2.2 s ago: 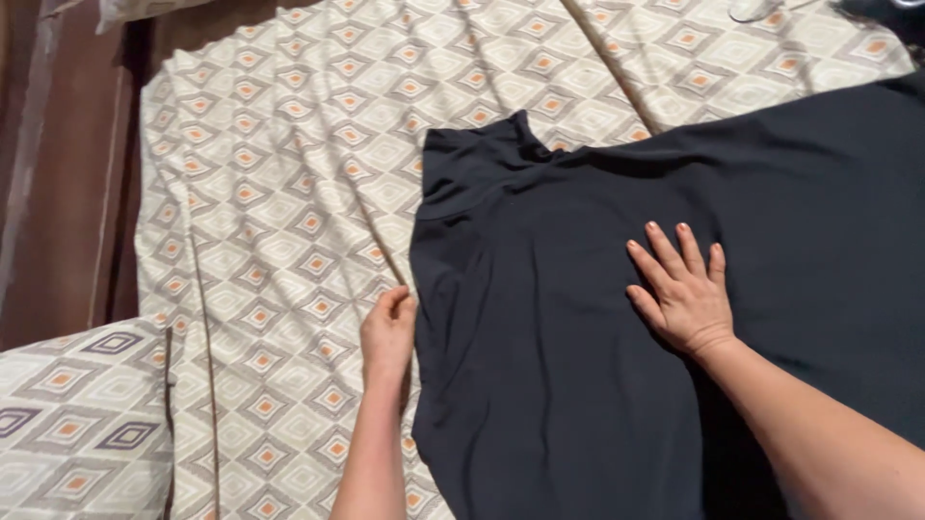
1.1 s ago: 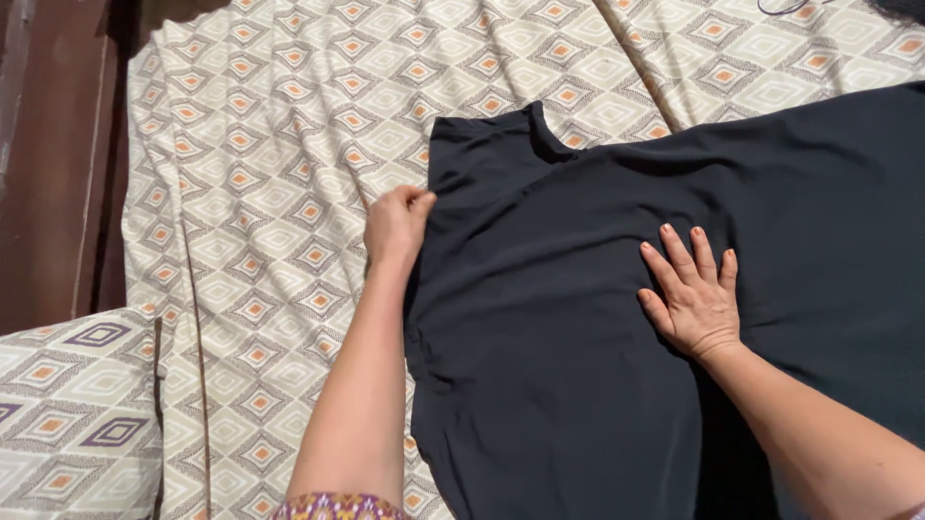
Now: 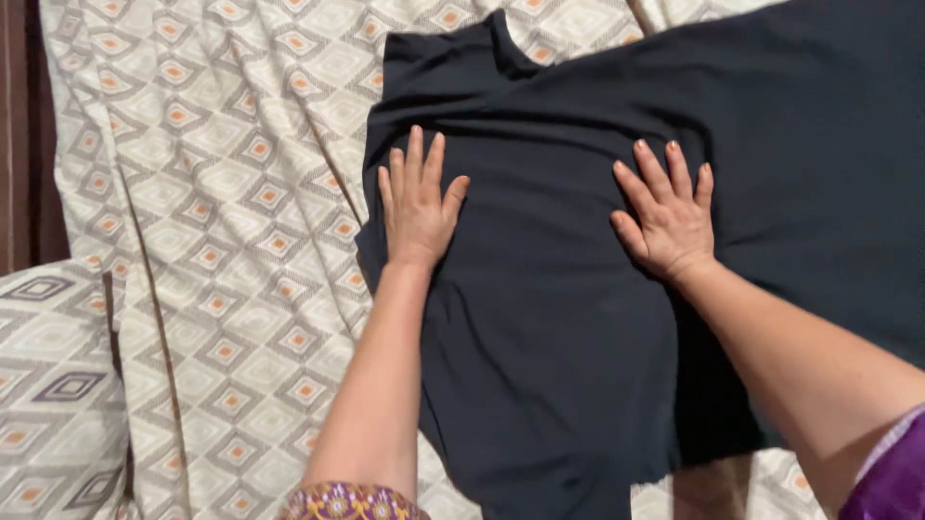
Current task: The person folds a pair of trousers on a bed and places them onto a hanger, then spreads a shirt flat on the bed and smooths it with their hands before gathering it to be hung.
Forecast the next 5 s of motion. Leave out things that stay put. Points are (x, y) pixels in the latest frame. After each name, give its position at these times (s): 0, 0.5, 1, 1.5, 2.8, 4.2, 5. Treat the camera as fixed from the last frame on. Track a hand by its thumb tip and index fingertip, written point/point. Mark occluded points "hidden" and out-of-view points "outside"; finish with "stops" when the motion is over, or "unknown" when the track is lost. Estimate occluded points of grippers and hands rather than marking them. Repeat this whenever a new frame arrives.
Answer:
black short-sleeved shirt: (650, 231) (650, 276) (656, 308) (666, 308) (669, 299) (647, 293) (645, 307)
left hand: (465, 183)/(437, 138) (562, 406)/(530, 361) (608, 442)/(573, 399) (650, 406)/(624, 364) (639, 397)/(613, 357) (639, 409)/(612, 371) (624, 416)/(593, 374)
right hand: (613, 220)/(619, 169) (649, 308)/(660, 249) (739, 428)/(760, 374) (893, 406)/outside outside outside outside

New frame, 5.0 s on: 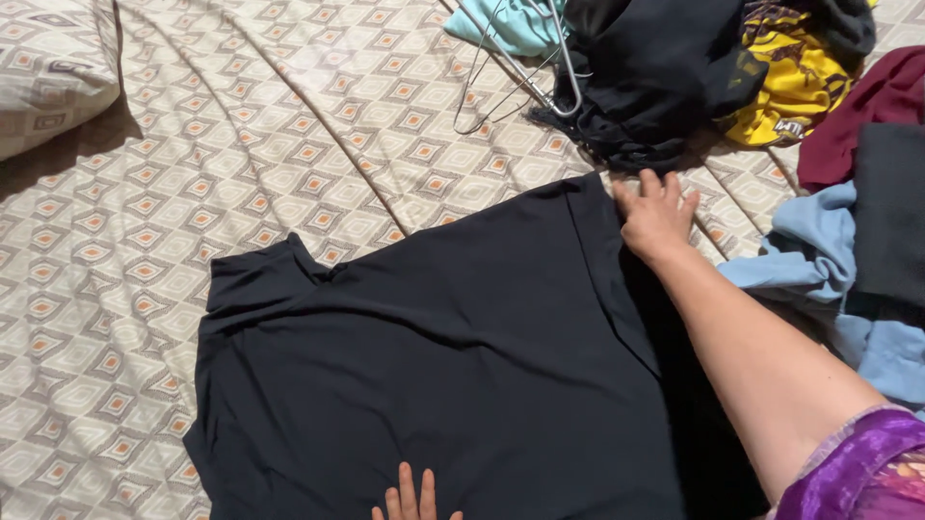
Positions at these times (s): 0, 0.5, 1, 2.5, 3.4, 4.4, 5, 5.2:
black short-sleeved shirt: (455, 397) (455, 388) (457, 381) (467, 393) (491, 391) (492, 398) (491, 392) (478, 393)
left hand: (453, 506)/(423, 467) (452, 501)/(421, 467) (453, 503)/(421, 468) outside/(407, 486) outside (282, 451)/(253, 419) (278, 387)/(248, 357) (311, 439)/(270, 407)
right hand: (636, 218)/(616, 182) (597, 255)/(614, 237) (631, 210)/(632, 191) (631, 447)/(650, 388) (555, 443)/(563, 385) stops

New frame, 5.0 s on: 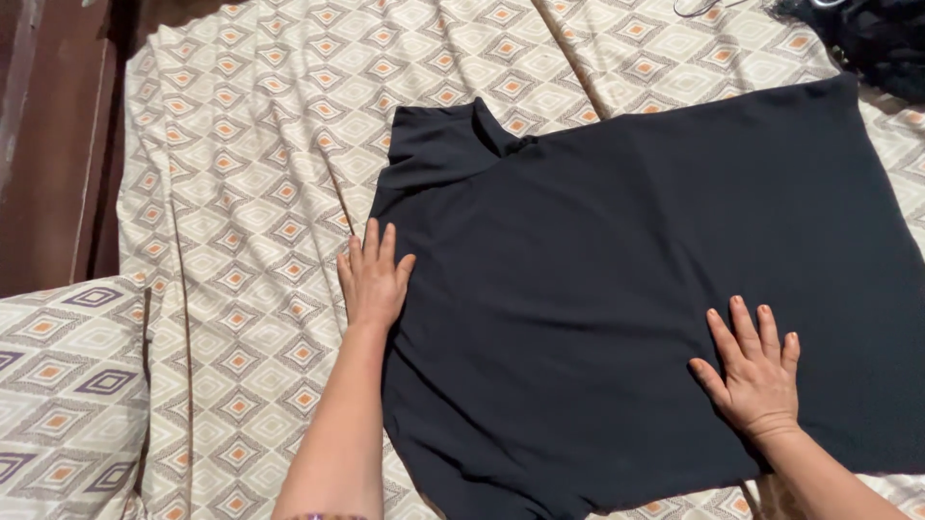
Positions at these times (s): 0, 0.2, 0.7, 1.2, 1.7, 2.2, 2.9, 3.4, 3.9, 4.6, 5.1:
black short-sleeved shirt: (629, 300) (625, 296) (636, 292) (631, 297) (637, 301) (628, 315) (618, 322) (635, 309) (614, 305) (615, 308) (617, 300)
left hand: (413, 256)/(388, 222) (445, 308)/(413, 269) (466, 393)/(422, 357) (473, 395)/(430, 358) (616, 477)/(590, 411) (611, 483)/(585, 420) (710, 439)/(684, 381) (739, 408)/(709, 348) (737, 361)/(707, 306) (707, 314)/(678, 261) (705, 309)/(674, 257)
right hand: (693, 361)/(713, 311) (692, 358)/(712, 309) (698, 355)/(718, 306) (689, 364)/(713, 307) (634, 465)/(647, 398) (631, 475)/(643, 409) (760, 428)/(770, 364) (832, 397)/(851, 337) (820, 367)/(839, 307) (761, 318)/(773, 256) (814, 277)/(838, 219)

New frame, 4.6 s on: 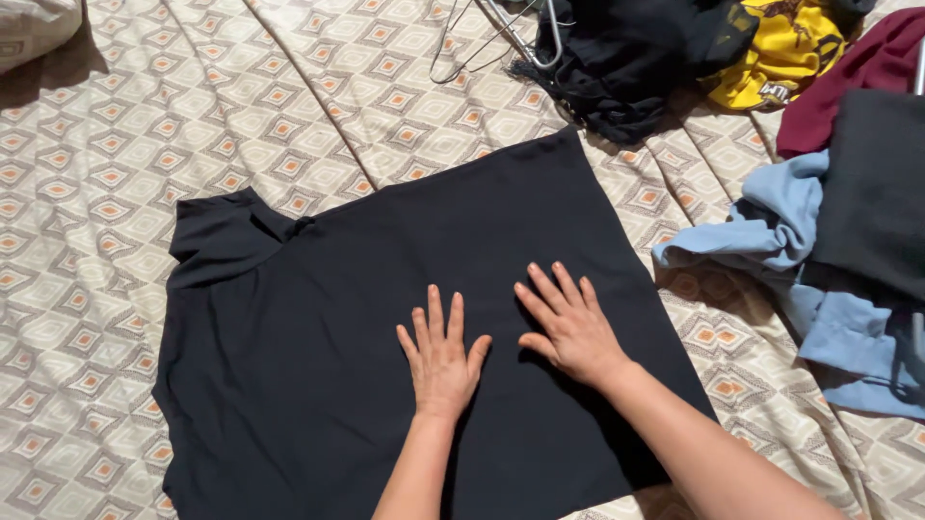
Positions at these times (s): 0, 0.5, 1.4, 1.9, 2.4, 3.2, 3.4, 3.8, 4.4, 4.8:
black short-sleeved shirt: (412, 347) (415, 338) (419, 314) (425, 317) (430, 323) (434, 333) stops
left hand: (489, 341)/(456, 296) (488, 336)/(455, 292) (471, 293)/(446, 242) (468, 326)/(434, 282) (477, 342)/(445, 299) (516, 388)/(490, 344) (515, 388)/(490, 344) (515, 391)/(488, 346) (481, 404)/(448, 361) (446, 410)/(407, 372)
right hand: (524, 339)/(525, 283) (567, 296)/(576, 244) (527, 266)/(527, 213) (545, 299)/(552, 243) (538, 326)/(543, 272) (511, 375)/(512, 325) stops

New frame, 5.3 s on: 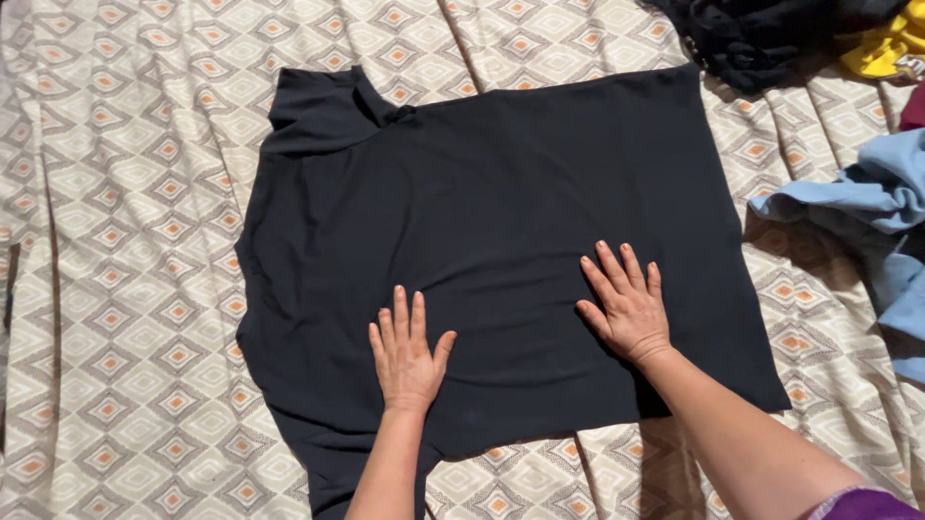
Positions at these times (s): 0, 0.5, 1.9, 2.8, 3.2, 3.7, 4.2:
black short-sleeved shirt: (499, 257) (517, 258) (539, 218) (545, 223) (558, 238) stops
left hand: (454, 331)/(418, 292) (439, 337)/(402, 301) (410, 455)/(399, 433) (393, 486)/(389, 473) (342, 318)/(321, 293) (319, 247)/(305, 225) (304, 201)/(292, 184)
right hand: (579, 304)/(586, 259) (586, 298)/(591, 252) (449, 449)/(436, 425) (439, 473)/(429, 461) (503, 251)/(498, 225) (525, 172)/(533, 130) (523, 181)/(530, 138)

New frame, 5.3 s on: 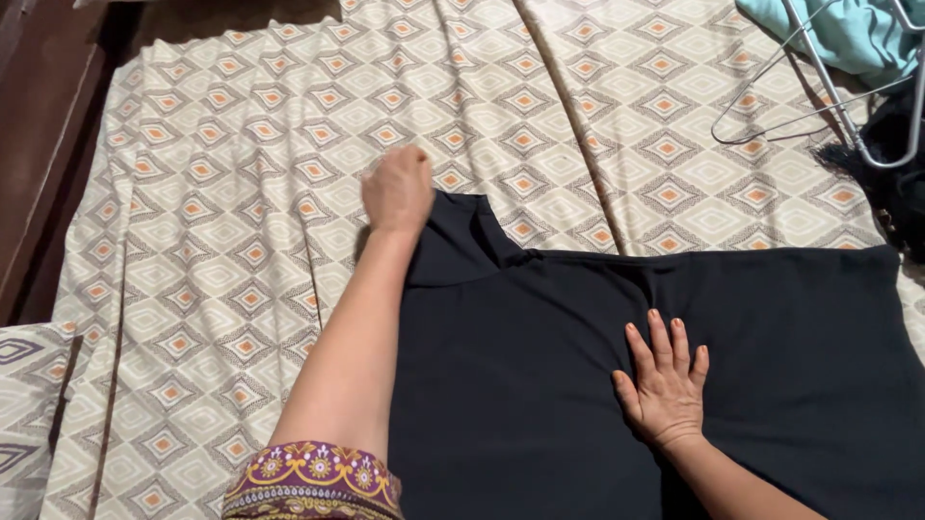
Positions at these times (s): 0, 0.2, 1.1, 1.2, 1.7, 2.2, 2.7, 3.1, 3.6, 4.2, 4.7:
black short-sleeved shirt: (614, 426) (614, 424) (625, 432) (631, 435) (630, 434) (642, 425) (657, 413) (649, 414) (633, 442) (594, 450) (556, 440)
left hand: (430, 161)/(419, 163) (486, 182)/(456, 194) (453, 227)/(432, 207) (456, 243)/(432, 217) (435, 315)/(405, 275) (444, 309)/(415, 270) (433, 327)/(402, 291) (458, 473)/(427, 430) (412, 514)/(379, 470) (496, 508)/(473, 456) (588, 399)/(576, 346)

